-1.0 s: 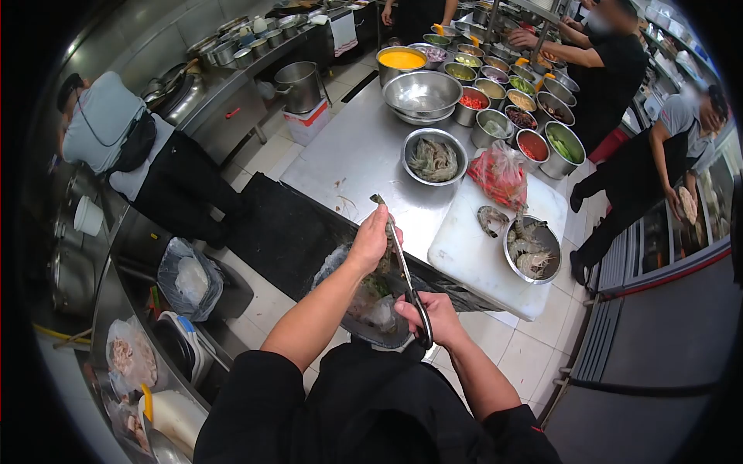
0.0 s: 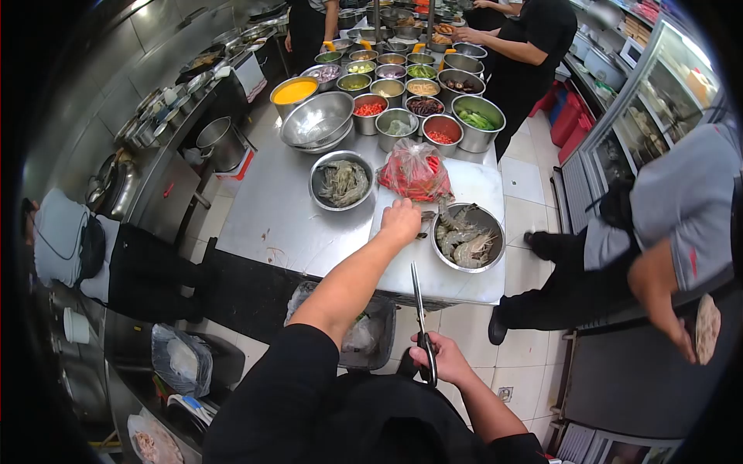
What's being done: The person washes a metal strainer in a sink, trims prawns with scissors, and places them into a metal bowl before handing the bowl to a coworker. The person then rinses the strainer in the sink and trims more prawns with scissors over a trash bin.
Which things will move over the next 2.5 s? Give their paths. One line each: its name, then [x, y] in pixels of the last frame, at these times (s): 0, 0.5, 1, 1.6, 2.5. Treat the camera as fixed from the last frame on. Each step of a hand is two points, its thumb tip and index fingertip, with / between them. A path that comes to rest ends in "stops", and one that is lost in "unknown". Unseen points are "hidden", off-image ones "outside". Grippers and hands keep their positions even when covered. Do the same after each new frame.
black-handled kitchen scissors: [423, 325] [352, 337] [291, 348] [314, 349] [335, 303]
raw grey prawn: [423, 219] [254, 307] [256, 339] [266, 320] [315, 318]
left hand: [411, 220]/[410, 213] [254, 296]/[259, 301] [251, 325]/[256, 332] [266, 326]/[261, 323] [319, 337]/[305, 322]
right hand: [409, 351]/[413, 342] [348, 368]/[354, 346] [291, 373]/[295, 355] [312, 374]/[315, 355] [321, 335]/[325, 315]

